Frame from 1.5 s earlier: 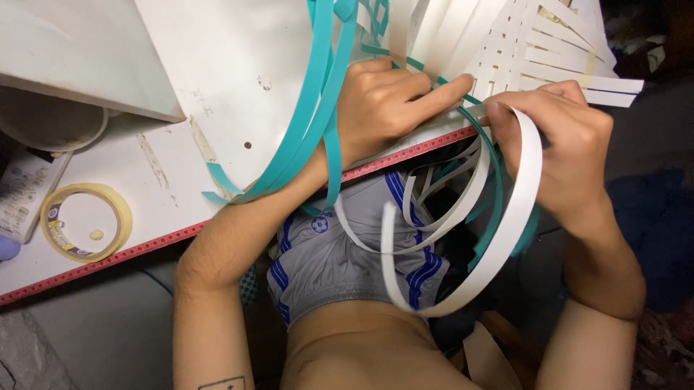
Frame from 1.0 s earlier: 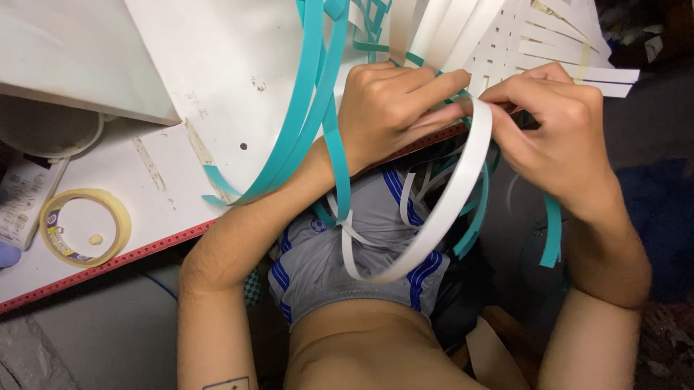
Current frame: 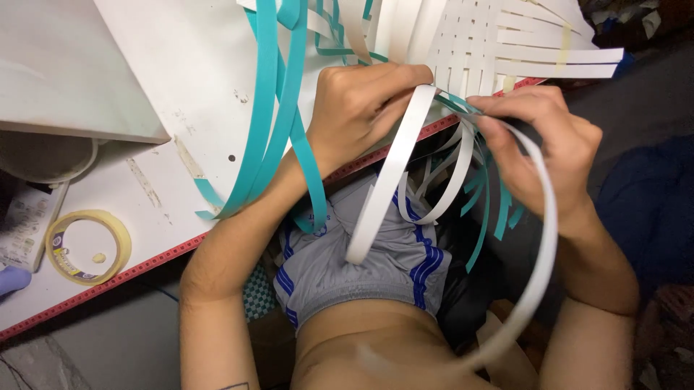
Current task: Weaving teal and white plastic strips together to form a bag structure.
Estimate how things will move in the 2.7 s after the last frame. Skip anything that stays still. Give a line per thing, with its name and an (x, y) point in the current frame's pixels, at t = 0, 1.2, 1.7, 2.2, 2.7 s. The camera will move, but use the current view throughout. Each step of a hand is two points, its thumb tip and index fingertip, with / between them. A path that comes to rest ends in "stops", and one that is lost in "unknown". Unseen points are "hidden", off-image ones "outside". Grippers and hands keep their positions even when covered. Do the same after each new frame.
teal and white woven plastic strip bag: (428, 38) (418, 23) (428, 19) (423, 13) (424, 21)
left hand: (423, 82)/(431, 82) (424, 52)/(411, 68) (424, 47)/(402, 73) (420, 44)/(397, 81) (430, 66)/(427, 67)
right hand: (477, 119)/(486, 104) (590, 134)/(600, 114) (598, 137)/(619, 110) (618, 130)/(650, 113) (602, 125)/(582, 125)

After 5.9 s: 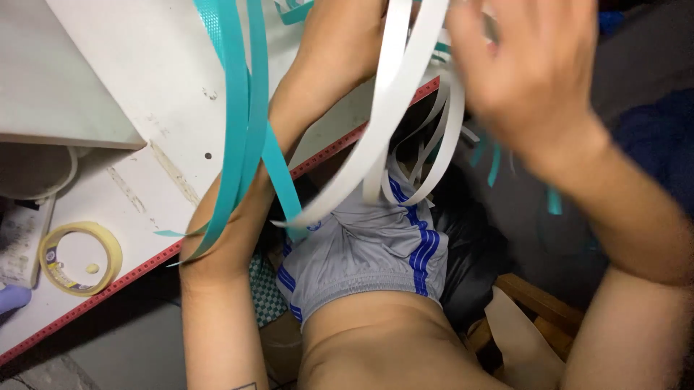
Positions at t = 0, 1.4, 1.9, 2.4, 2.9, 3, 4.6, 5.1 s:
teal and white woven plastic strip bag: (418, 22) (438, 4) (436, 7) (435, 6) (433, 5) (433, 2) (415, 10) (407, 11)
left hand: (405, 15)/(387, 26) outside outside/(425, 2) (427, 5)/(426, 10) (408, 3)/outside outside (360, 28)/(361, 16) (369, 12)/outside
right hand: outside/(473, 7) outside/(476, 27) outside/(468, 16) outside/(459, 18) outside (439, 5)/outside outside/(465, 34) (419, 11)/(446, 21)

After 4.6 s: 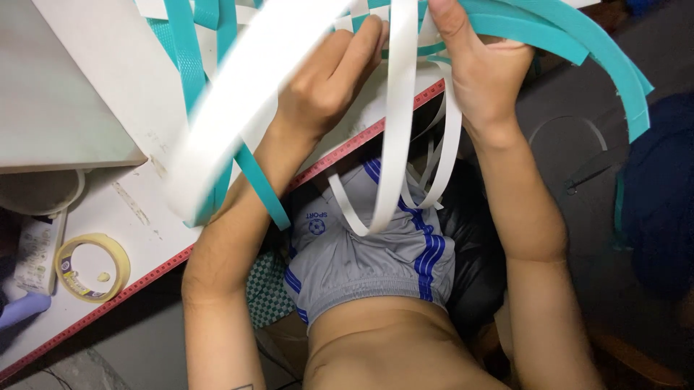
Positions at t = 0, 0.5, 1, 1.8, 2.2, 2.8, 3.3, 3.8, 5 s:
teal and white woven plastic strip bag: (407, 19) (396, 23) (390, 21) (409, 25) (404, 28) (407, 30) (404, 31) (408, 28) (370, 29)
left hand: (350, 41)/(351, 28) (356, 26)/(371, 1) (356, 35)/(339, 62) (401, 37)/(377, 47) (415, 52)/(382, 46) (412, 67)/(405, 59) (389, 68)/(368, 79) (393, 57)/(385, 39) (283, 74)/(285, 62)
right hand: (439, 2)/(460, 42) (409, 21)/(439, 31) (417, 16)/(425, 25) (427, 20)/(449, 53) (418, 19)/(437, 39) (429, 8)/(432, 20) (435, 7)/(439, 13) (447, 3)/(448, 5) (414, 8)/(409, 35)

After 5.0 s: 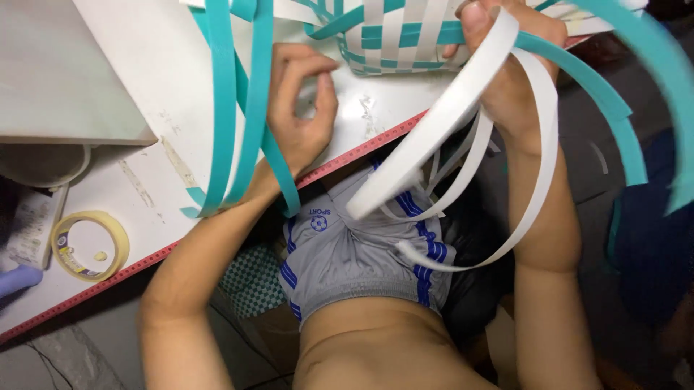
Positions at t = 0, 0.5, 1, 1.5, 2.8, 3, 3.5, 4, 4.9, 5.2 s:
teal and white woven plastic strip bag: (418, 30) (413, 22) outside (291, 9) (290, 20) (299, 14) (290, 13) (294, 21) (304, 1) outside
left hand: (322, 66)/(326, 55) (377, 27)/outside (402, 25)/outside (215, 59)/(183, 4) outside outside outside outside/(181, 1) outside/(166, 4) outside/(167, 11)
right hand: (470, 14)/(455, 40) (465, 4)/(463, 12) (410, 23)/outside (246, 95)/(242, 82) (259, 128)/(283, 127) (260, 108)/(266, 113) (269, 86)/(218, 52) (272, 97)/(251, 92) (281, 67)/(247, 48) (270, 44)/(269, 45)

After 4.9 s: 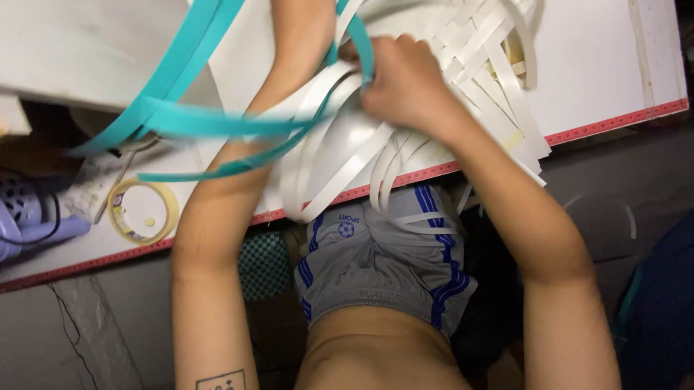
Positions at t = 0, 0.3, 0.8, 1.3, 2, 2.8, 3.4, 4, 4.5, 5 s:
teal and white woven plastic strip bag: (407, 32) (398, 25) (392, 47) (401, 70) (387, 68) (380, 81) (389, 105) stops
left hand: outside/(278, 11) outside/(277, 18) (267, 18)/outside (282, 14)/outside outside (214, 219)/(222, 197) (373, 195)/(376, 187) (384, 207)/(382, 195) (392, 198)/(389, 192) (378, 206)/(357, 198)
right hand: (368, 88)/(338, 64) (367, 67)/(365, 67) (336, 132)/(329, 68) (483, 189)/(478, 120) (432, 144)/(425, 114) (437, 142)/(424, 114) (446, 169)/(442, 148) (445, 191)/(418, 152) (427, 212)/(401, 164) (417, 207)/(400, 161)

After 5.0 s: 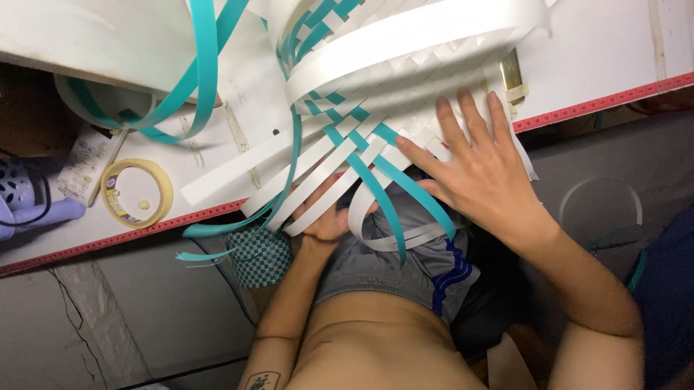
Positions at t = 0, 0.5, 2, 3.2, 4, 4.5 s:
teal and white woven plastic strip bag: (380, 76) (369, 68) (368, 59) (361, 72) (352, 77) (371, 58)
left hand: (374, 185)/(351, 175) (349, 175)/(270, 146) (332, 100)/outside (368, 110)/(333, 6) (330, 108)/(320, 41) (351, 66)/(340, 53)
right hand: (415, 186)/(397, 136) (397, 202)/(395, 134) (369, 149)/(365, 97) (313, 170)/(297, 159) (328, 126)/(352, 143) (348, 105)/(359, 106)

